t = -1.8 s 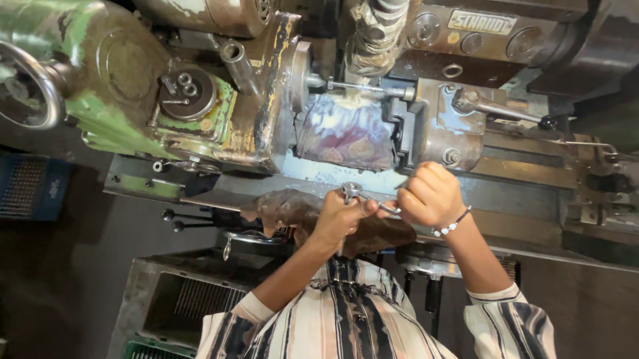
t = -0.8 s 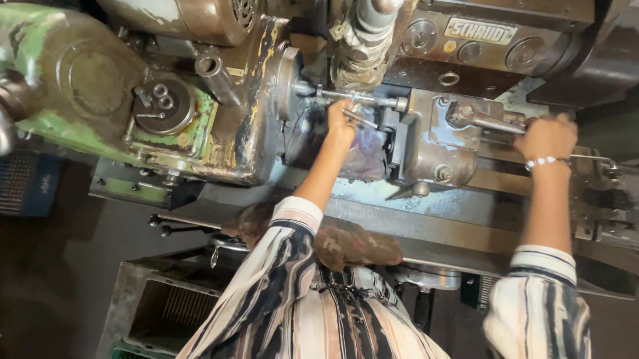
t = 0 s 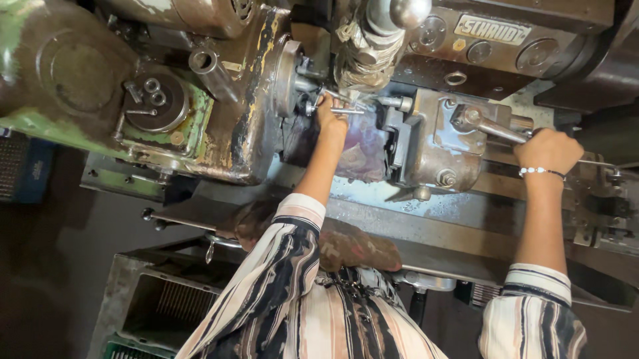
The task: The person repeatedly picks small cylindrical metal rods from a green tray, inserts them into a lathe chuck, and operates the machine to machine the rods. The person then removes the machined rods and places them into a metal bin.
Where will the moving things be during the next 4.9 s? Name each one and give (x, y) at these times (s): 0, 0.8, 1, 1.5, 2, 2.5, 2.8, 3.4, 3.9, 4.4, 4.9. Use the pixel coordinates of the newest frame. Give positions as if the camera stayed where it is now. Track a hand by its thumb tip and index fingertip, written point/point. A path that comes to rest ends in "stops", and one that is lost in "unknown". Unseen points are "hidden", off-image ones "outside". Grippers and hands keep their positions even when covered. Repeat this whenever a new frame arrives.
small steel rod: (347, 111) (352, 103) (351, 105) (312, 143) (120, 289) (162, 304) (138, 320) (121, 338) (94, 347) (150, 326) (204, 332)
metal ring clamp (drive dog): (310, 108) (313, 108) (313, 109) (308, 112) (146, 271) (175, 296) (157, 308) (144, 321) (142, 325) (164, 315) (193, 334)
left hand: (326, 89)/(325, 90) (325, 88)/(328, 89) (325, 88)/(327, 89) (321, 119)/(323, 113) (151, 270)/(143, 267) (194, 278)/(194, 286) (172, 287)/(170, 296) (160, 296)/(155, 308) (154, 306)/(152, 314) (175, 300)/(190, 311) (226, 329)/(218, 318)
right hand: (523, 145)/(539, 147) (510, 162)/(526, 162) (517, 157)/(533, 156) (556, 306)/(564, 298) (370, 253)/(370, 257) (224, 267)/(219, 275) (206, 271)/(201, 281) (199, 273)/(197, 282) (195, 282)/(209, 297) (201, 301)/(202, 299) (303, 303)/(314, 299)

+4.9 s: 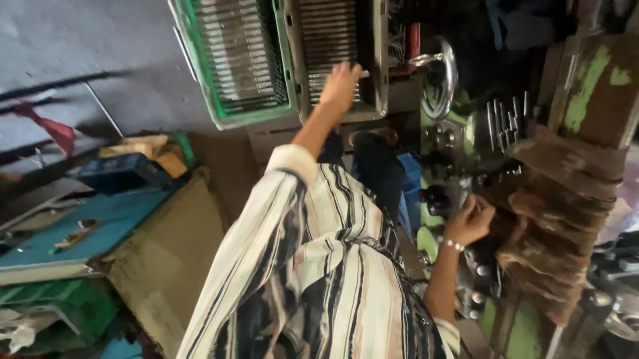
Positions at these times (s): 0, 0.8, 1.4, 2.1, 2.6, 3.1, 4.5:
small steel rod: (351, 74) (348, 108) hidden hidden hidden hidden hidden
small steel rod: hidden hidden hidden (231, 101) (501, 137) (494, 164) (484, 133)
metal ring clamp (drive dog): (442, 123) (413, 180) (392, 178) (353, 174) (529, 138) (517, 160) (498, 128)
small metal wrench: hidden (421, 190) (407, 185) (380, 176) (552, 172) (518, 192) (525, 167)
left hand: (351, 88)/(357, 69) (260, 97)/(258, 80) (163, 121)/(153, 106) (243, 98)/(239, 97) (509, 144)/(517, 136) (515, 148)/(519, 163) (515, 139)/(490, 144)
right hand: (473, 192)/(476, 197) (418, 182)/(422, 181) (291, 185)/(283, 183) (373, 177)/(375, 173) (550, 166)/(545, 167) (511, 188)/(528, 192) (530, 175)/(546, 166)

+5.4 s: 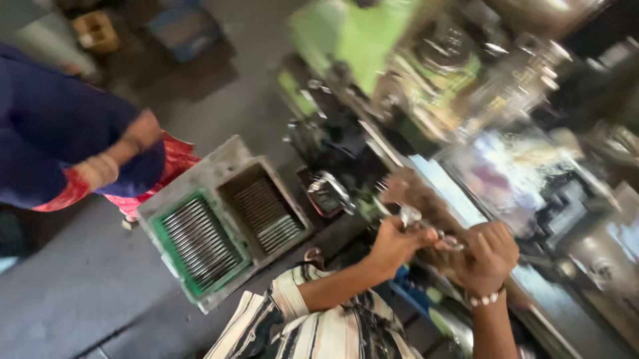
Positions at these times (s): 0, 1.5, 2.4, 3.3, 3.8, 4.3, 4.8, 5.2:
small steel rod: hidden (529, 151) (516, 160) (518, 153) (517, 152) (524, 145) (518, 146) (505, 156)
small steel rod: (407, 220) (527, 169) (517, 148) (519, 141) (518, 140) (526, 134) (525, 139) (537, 139)
metal ring clamp (drive dog): hidden (502, 129) (484, 144) (486, 139) (484, 137) (492, 136) (492, 132) (493, 130)
metal ring clamp (drive dog): (410, 214) hidden (498, 135) (502, 130) (502, 127) (504, 121) (498, 122) (507, 123)
left hand: (432, 230)/(424, 235) (527, 140)/(527, 141) (506, 136)/(504, 137) (510, 131)/(505, 132) (509, 132)/(502, 131) (510, 126)/(511, 126) (506, 123)/(508, 128) (503, 122)/(505, 128)
right hand: (442, 234)/(462, 241) outside outside outside outside outside outside outside

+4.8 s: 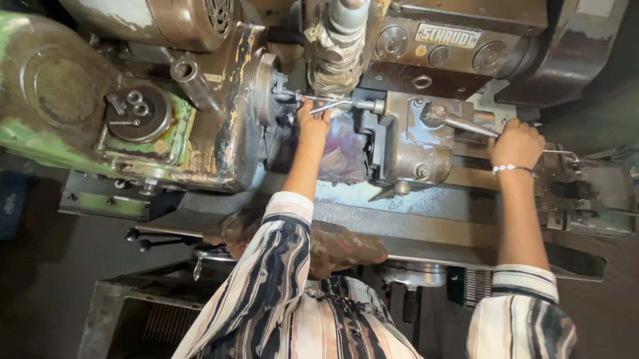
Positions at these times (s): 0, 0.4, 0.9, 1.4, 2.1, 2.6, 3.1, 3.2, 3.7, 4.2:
tailstock lever with black knob: (471, 126) (484, 119) stops
small steel rod: (327, 106) (325, 121) (256, 152) (190, 325) outside outside outside outside (233, 339) hidden
metal ring clamp (drive dog): (299, 109) (297, 107) (239, 117) (210, 222) outside (173, 345) outside (281, 355) outside hidden
small metal wrench: hidden hidden hidden hidden hidden hidden outside (291, 356) hidden hidden
left hand: (304, 94)/(309, 97) (300, 95)/(306, 99) (251, 133)/(247, 135) (199, 306)/(202, 313) outside (169, 350)/(178, 345) outside outside (235, 344)/(228, 326) outside
right hand: (489, 138)/(508, 132) (554, 294)/(542, 284) (398, 248)/(400, 241) (252, 306)/(251, 312) (207, 334)/(205, 347) (158, 356)/(185, 355) outside (286, 355)/(293, 352) outside outside

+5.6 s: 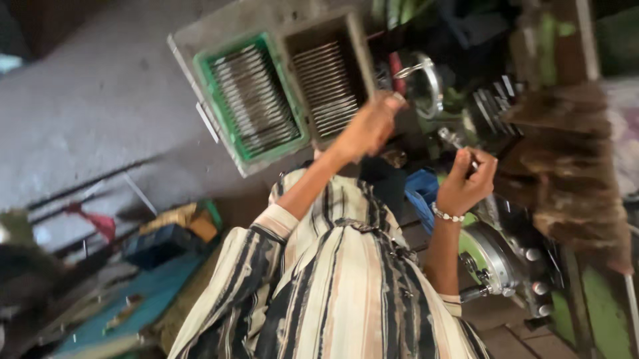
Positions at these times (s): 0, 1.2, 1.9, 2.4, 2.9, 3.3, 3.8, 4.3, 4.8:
small steel rod: (395, 99) (449, 185) (483, 164) (522, 169) (547, 176) (603, 169) outside (634, 87) outside
metal ring clamp (drive dog): (445, 134) (456, 190) (525, 148) (548, 173) (574, 177) outside outside outside outside
small metal wrench: (463, 151) hidden (549, 187) (548, 196) (631, 246) outside outside hidden hidden
left hand: (383, 105)/(394, 111) (455, 206)/(476, 182) (529, 156)/(511, 160) (553, 191)/(528, 189) (577, 209)/(552, 202) outside/(603, 190) outside outside outside
right hand: (461, 152)/(465, 156) (472, 181)/(455, 201) (535, 192)/(559, 189) (531, 210)/(556, 208) outside outside outside outside outside

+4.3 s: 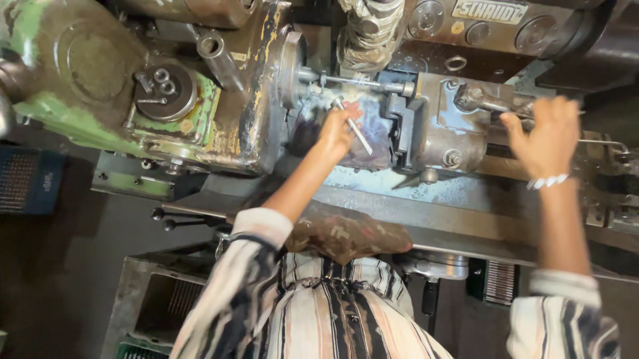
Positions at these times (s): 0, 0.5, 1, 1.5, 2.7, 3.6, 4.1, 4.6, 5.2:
tailstock lever with black knob: (504, 106) (498, 121) (507, 109) (512, 113) (503, 117) (512, 111) stops
small steel rod: (351, 82) (358, 88) (359, 113) (359, 108) (357, 91) (355, 92) (345, 114) (203, 201) (197, 303)
small steel rod: (354, 128) (366, 97) (349, 102) (355, 97) (353, 82) stops
metal ring clamp (drive dog): (338, 104) (338, 98) (338, 94) (335, 90) (327, 81) (329, 79) (327, 79) (327, 79) hidden
metal ring clamp (drive dog): (323, 80) (324, 87) (323, 97) (322, 107) (317, 98) (313, 99) (311, 100) (208, 200) (219, 283)
left hand: (353, 114)/(348, 105) (351, 77)/(352, 75) (341, 93)/(343, 92) (339, 89)/(339, 90) (334, 82)/(333, 81) (330, 79)/(334, 80) (319, 90)/(324, 89) (230, 199)/(224, 194) (236, 270)/(233, 276)
right hand: (502, 126)/(528, 126) (531, 139)/(541, 141) (534, 126)/(551, 125) (536, 127)/(553, 127) (523, 145)/(538, 144) (530, 129)/(550, 125) (578, 255)/(568, 259) (363, 232)/(367, 234) (266, 255)/(259, 261)

